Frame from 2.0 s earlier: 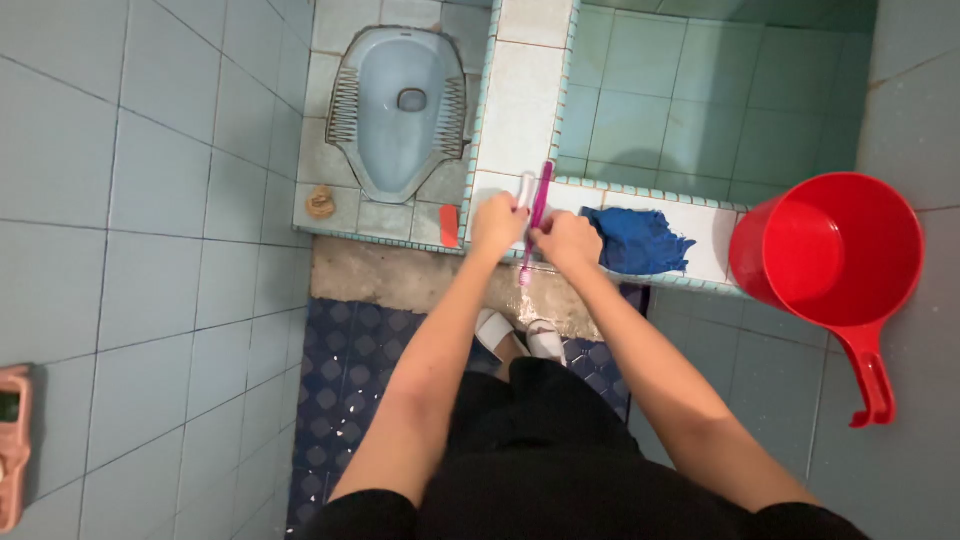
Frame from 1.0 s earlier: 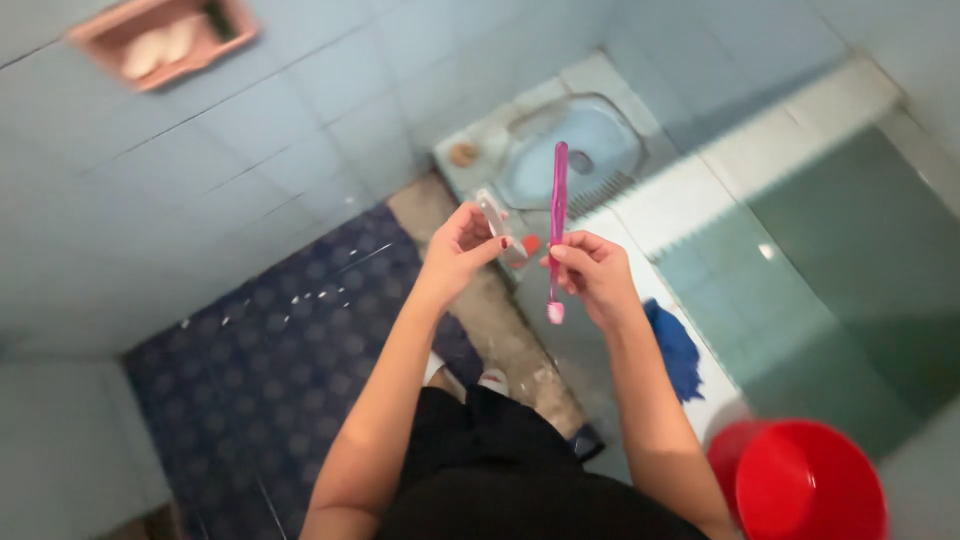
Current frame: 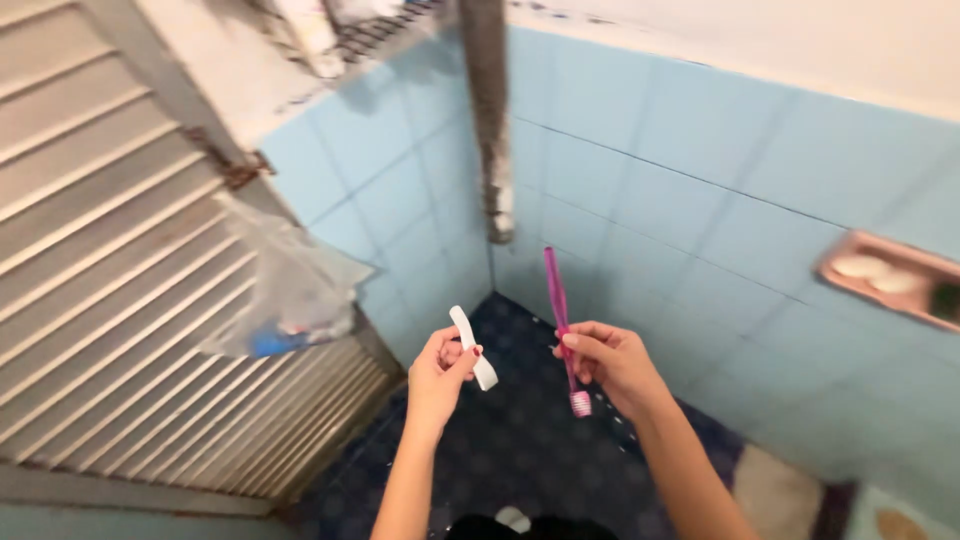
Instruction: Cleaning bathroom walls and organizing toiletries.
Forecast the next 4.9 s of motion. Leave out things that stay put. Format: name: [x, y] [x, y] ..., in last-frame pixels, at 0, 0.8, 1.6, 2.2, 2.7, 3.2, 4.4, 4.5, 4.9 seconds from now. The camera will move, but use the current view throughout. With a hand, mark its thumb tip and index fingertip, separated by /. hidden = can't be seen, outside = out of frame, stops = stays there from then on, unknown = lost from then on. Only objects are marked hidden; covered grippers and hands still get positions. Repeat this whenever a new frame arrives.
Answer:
pink toothbrush: [562, 327] [484, 80] outside outside outside outside outside stops
small white plastic razor: [471, 348] [368, 143] outside outside [366, 4] hidden hidden hidden hidden
left hand: [475, 349]/[469, 330] [369, 147]/[350, 123] outside outside outside outside outside outside [506, 193]/[515, 180]
right hand: [570, 338]/[561, 336] [497, 87]/[489, 89] outside outside outside outside outside outside [608, 150]/[596, 165]

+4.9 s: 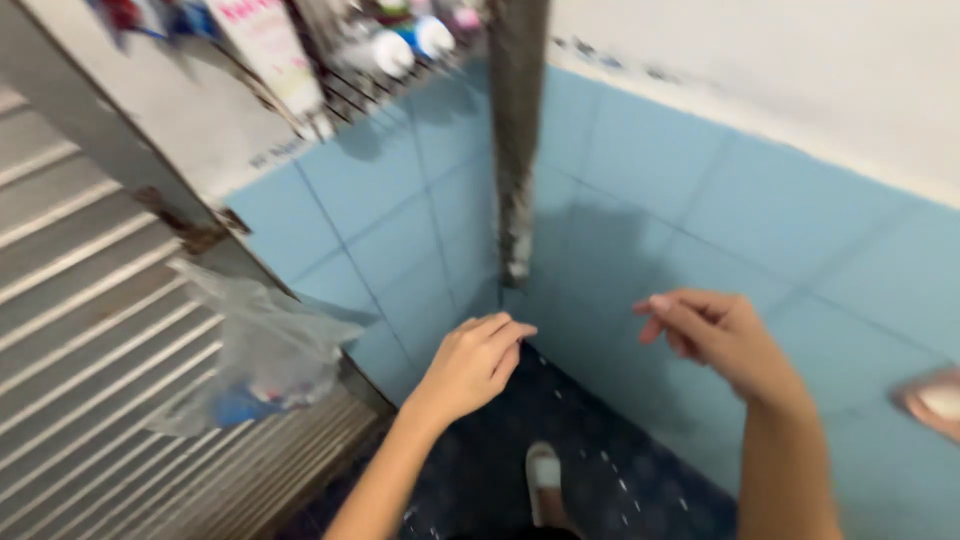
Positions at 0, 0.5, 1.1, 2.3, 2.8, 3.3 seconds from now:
left hand: [517, 347]/[531, 332] [608, 538]/[620, 532] outside outside outside outside
right hand: [660, 304]/[640, 314] outside outside outside unknown

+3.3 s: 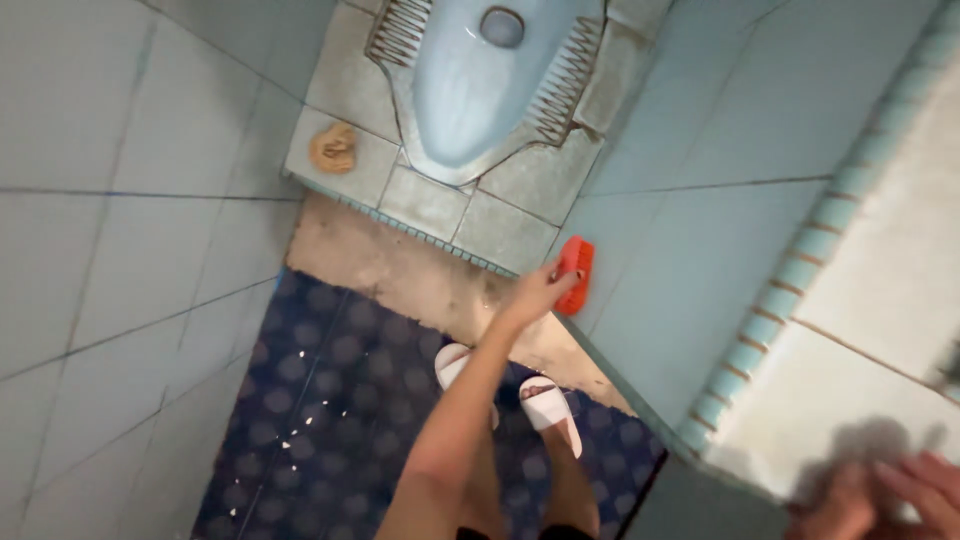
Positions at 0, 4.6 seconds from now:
left hand: [562, 265]/[550, 250] outside

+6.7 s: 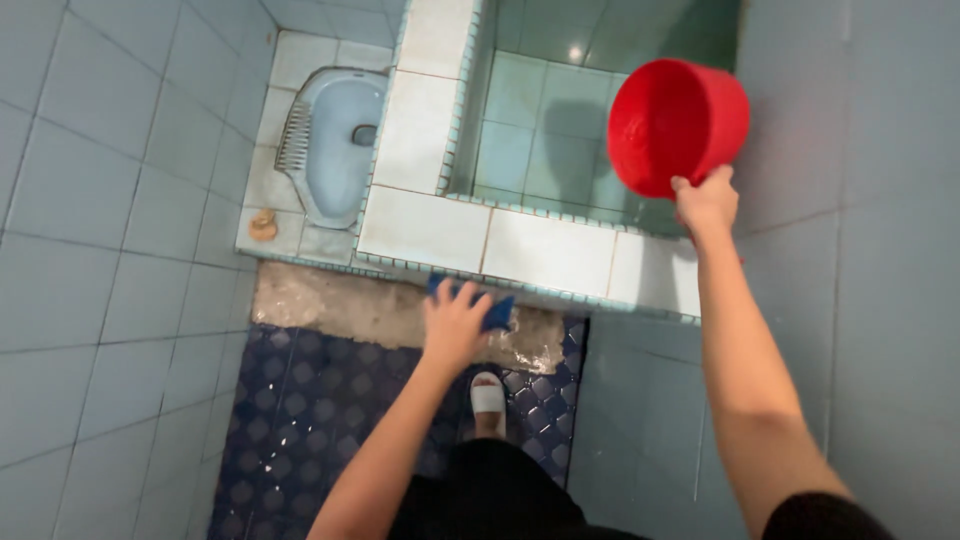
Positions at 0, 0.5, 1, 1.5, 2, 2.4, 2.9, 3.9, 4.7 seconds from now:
blue cloth: [473, 303] [396, 362] [471, 347] [525, 326] [535, 345] [569, 342] [557, 334] [494, 376] [534, 333]
red water dipper: [678, 129] [576, 134] [554, 139] [565, 192] [594, 240] [608, 247] [660, 240] [650, 234] [650, 234]
left hand: [484, 331]/[488, 300] [413, 371]/[386, 361] [477, 368]/[458, 339] [551, 338]/[558, 318] [545, 351]/[556, 341] [561, 347]/[574, 332] [556, 324]/[563, 304] [488, 324]/[509, 329] [521, 319]/[515, 319]
right hand: [676, 179]/[709, 175] [600, 166]/[605, 172] [589, 189]/[586, 191] [578, 247]/[576, 242] [600, 295]/[602, 289] [619, 300]/[617, 286] [685, 286]/[684, 293] [485, 412]/[499, 356] [538, 313]/[540, 313]

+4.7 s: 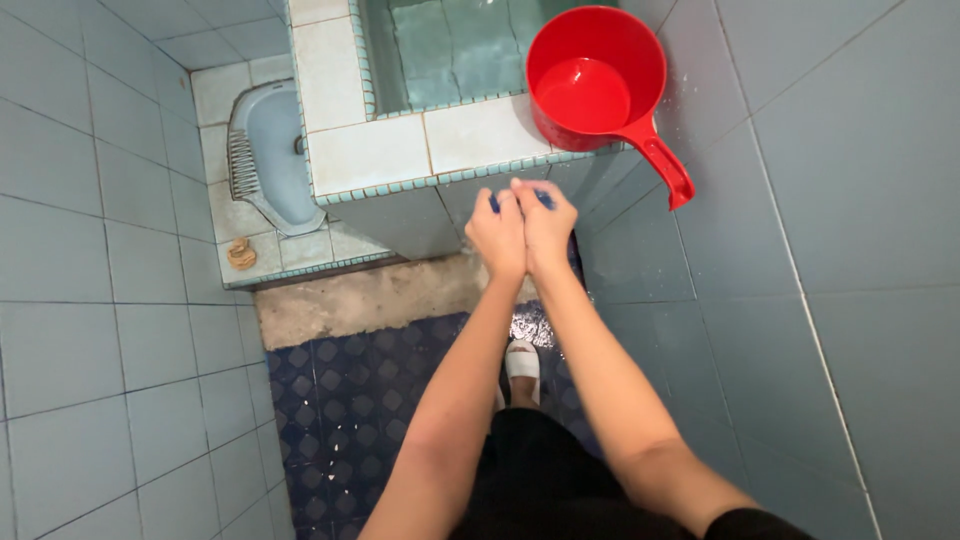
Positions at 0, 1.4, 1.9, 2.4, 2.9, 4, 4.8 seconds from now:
blue cloth: [521, 202] hidden [589, 247] [634, 255] [632, 250] [733, 95] [705, 212]
red water dipper: [595, 79] [595, 79] [595, 79] [595, 79] [595, 79] [553, 61] [557, 51]
left hand: [502, 190]/[498, 198] [570, 254]/[559, 249] [572, 246]/[571, 237] [581, 196]/[584, 214] [653, 249]/[624, 233] [507, 130]/[501, 125] [386, 153]/[388, 140]
right hand: [518, 183]/[520, 185] [552, 186]/[560, 221] [615, 237]/[601, 212] [655, 233]/[658, 233] [665, 273]/[693, 235] [718, 115]/[730, 94] [711, 230]/[703, 208]

